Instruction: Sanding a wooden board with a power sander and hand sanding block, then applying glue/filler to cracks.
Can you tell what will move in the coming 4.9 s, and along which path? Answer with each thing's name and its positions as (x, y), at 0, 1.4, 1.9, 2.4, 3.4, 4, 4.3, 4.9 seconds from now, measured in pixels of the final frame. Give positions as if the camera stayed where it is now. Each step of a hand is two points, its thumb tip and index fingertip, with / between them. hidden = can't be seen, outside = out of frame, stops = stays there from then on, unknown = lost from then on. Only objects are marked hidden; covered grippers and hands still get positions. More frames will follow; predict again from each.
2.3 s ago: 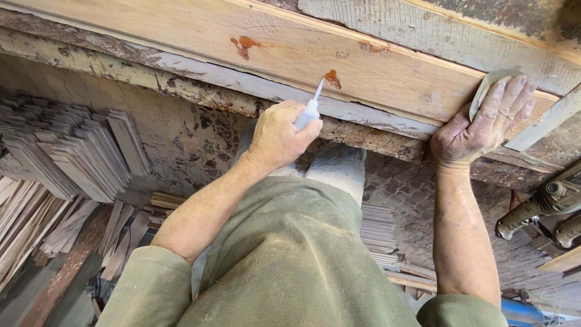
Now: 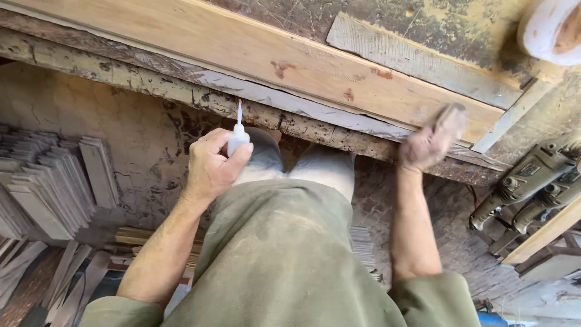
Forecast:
small white glue bottle with nozzle: (238, 139) (437, 139) (428, 140) (427, 141) (428, 141) (427, 130) (380, 131) (330, 141)
round sandpaper pad: (449, 120) (437, 120) (513, 130) (514, 131) (508, 129) (502, 123) (498, 125) (466, 134)
left hand: (251, 143)/(239, 152) (445, 148)/(434, 145) (435, 150)/(419, 149) (437, 149)/(422, 143) (434, 149)/(420, 152) (437, 138)/(417, 141) (390, 137)/(378, 142) (336, 147)/(331, 147)
right hand: (428, 118)/(442, 101) (435, 132)/(446, 114) (495, 138)/(511, 122) (497, 138)/(513, 121) (491, 136)/(506, 120) (485, 131)/(500, 113) (480, 133)/(498, 113) (579, 2)/(571, 8)

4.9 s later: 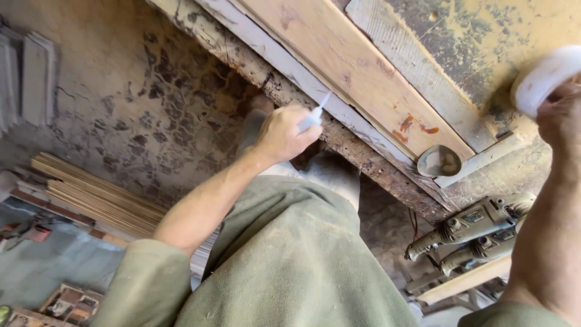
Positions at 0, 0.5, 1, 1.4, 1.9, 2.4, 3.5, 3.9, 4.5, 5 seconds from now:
small white glue bottle with nozzle: (311, 119) (326, 105) (319, 106) (299, 101) (290, 99) (293, 91) (267, 73) (334, 64) (277, 89) (212, 50)
round sandpaper pad: (439, 162) (439, 162) (439, 162) (407, 130) (370, 93) (394, 118) (310, 40) (435, 124) (341, 54) (384, 70)
left hand: (316, 127)/(309, 127) (330, 115)/(317, 116) (327, 112)/(314, 115) (312, 109)/(300, 113) (301, 104)/(290, 109) (305, 98)/(287, 109) (278, 78)/(272, 85) (341, 70)/(330, 78) (289, 93)/(276, 103) (225, 57)/(208, 72)
right hand: (553, 88)/(544, 91) (559, 89)/(551, 92) (403, 106)/(403, 109) (404, 147)/(441, 132) (359, 96)/(358, 78) (391, 124)/(391, 107) (319, 67)/(317, 32) (422, 136)/(439, 113) (344, 74)/(341, 46) (371, 85)/(380, 61)

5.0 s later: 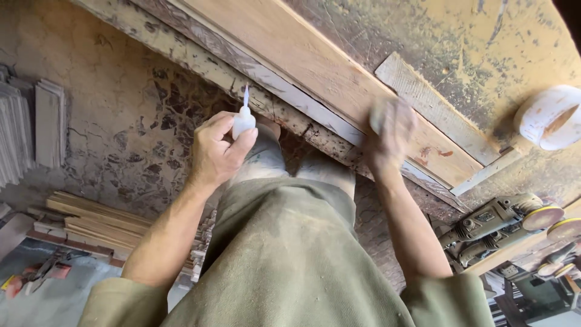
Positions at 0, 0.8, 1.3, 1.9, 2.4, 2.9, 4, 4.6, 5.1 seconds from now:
small white glue bottle with nozzle: (243, 123) (230, 83) (208, 33) (251, 49) (199, 14) outside outside (132, 11) (126, 3)
round sandpaper pad: (386, 116) (292, 74) (304, 60) (339, 54) (329, 55) (319, 55) (313, 41) (307, 40) (307, 43)
left hand: (256, 128)/(240, 141) (243, 84)/(230, 97) (216, 42)/(208, 44) (253, 57)/(245, 62) (206, 22)/(195, 30) outside/(140, 8) outside (142, 15)/(143, 22) (137, 11)/(135, 26)
right hand: (372, 123)/(380, 105) (288, 97)/(298, 68) (307, 96)/(318, 69) (338, 97)/(347, 70) (340, 95)/(349, 72) (345, 94)/(352, 71) (347, 94)/(355, 69) (348, 96)/(356, 68) (351, 98)/(357, 68)

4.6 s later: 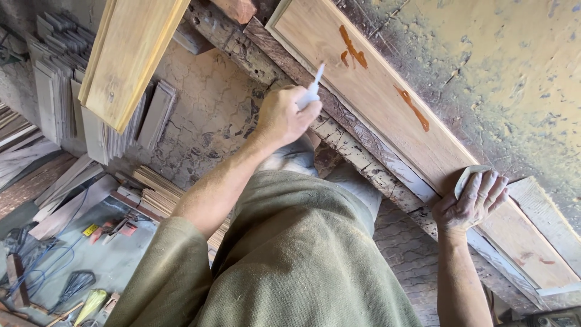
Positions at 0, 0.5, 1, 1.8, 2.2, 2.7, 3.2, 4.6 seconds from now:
small white glue bottle with nozzle: (309, 96) (305, 89) (341, 128) (289, 165) (265, 160) (230, 147) (228, 121) (221, 32)
round sandpaper pad: (469, 181) (473, 190) (471, 209) (372, 205) (372, 205) (372, 205) (381, 170) (386, 89)
left hand: (315, 102)/(311, 104) (311, 97)/(303, 104) (347, 142)/(334, 138) (295, 174)/(292, 170) (272, 168)/(272, 161) (242, 154)/(232, 158) (241, 129)/(225, 131) (231, 48)/(215, 45)
right hand: (458, 192)/(476, 171) (460, 194)/(478, 173) (416, 180)/(459, 164) outside outside (393, 134)/(404, 122) (397, 146)/(410, 133) (382, 113)/(395, 97)

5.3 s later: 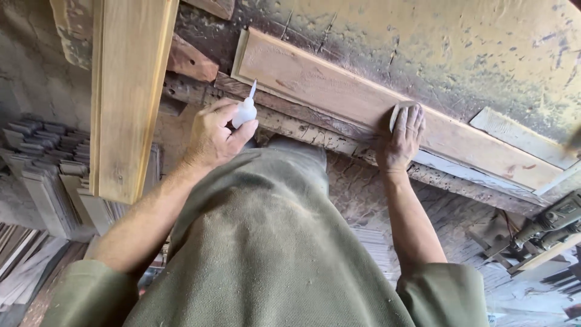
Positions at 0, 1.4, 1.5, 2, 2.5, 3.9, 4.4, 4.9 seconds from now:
small white glue bottle with nozzle: (244, 112) (273, 115) (277, 119) (290, 116) (287, 106) (289, 92) (288, 106) (340, 115)
round sandpaper pad: (402, 116) (415, 117) (415, 117) (419, 116) (422, 118) (426, 114) (317, 70) (475, 135)
left hand: (259, 120)/(245, 119) (278, 121)/(270, 123) (280, 123)/(273, 124) (294, 121)/(287, 126) (291, 111)/(286, 119) (295, 100)/(282, 110) (296, 116)/(288, 113) (345, 121)/(332, 129)
right hand: (391, 133)/(398, 103) (407, 122)/(426, 104) (406, 123)/(425, 102) (407, 121)/(424, 101) (401, 128)/(424, 105) (402, 124)/(424, 103) (293, 89)/(290, 60) (439, 139)/(459, 125)

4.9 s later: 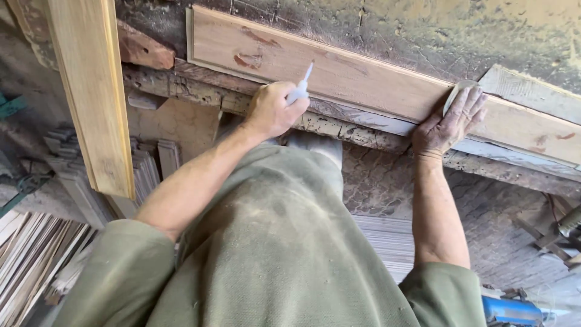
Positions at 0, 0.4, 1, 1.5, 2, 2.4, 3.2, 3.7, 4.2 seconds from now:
small white glue bottle with nozzle: (298, 93) (337, 95) (336, 101) (217, 110) (191, 110) (227, 125) (383, 133) (420, 119) (437, 101)
round sandpaper pad: (459, 96) (460, 98) (489, 94) (243, 53) (286, 81) (314, 94) (458, 97) (514, 102) hidden
left hand: (303, 99)/(291, 110) (345, 104)/(330, 110) (345, 109)/(334, 115) (224, 116)/(225, 119) (204, 120)/(194, 129) (233, 134)/(226, 133) (392, 144)/(384, 139) (435, 123)/(421, 127) (453, 101)/(436, 107)
right hand: (443, 109)/(464, 88) (445, 108)/(468, 87) (472, 107)/(492, 85) (243, 68)/(232, 47) (297, 95)/(292, 72) (317, 109)/(312, 82) (466, 100)/(458, 88) (496, 111)/(504, 107) (494, 75)/(491, 62)

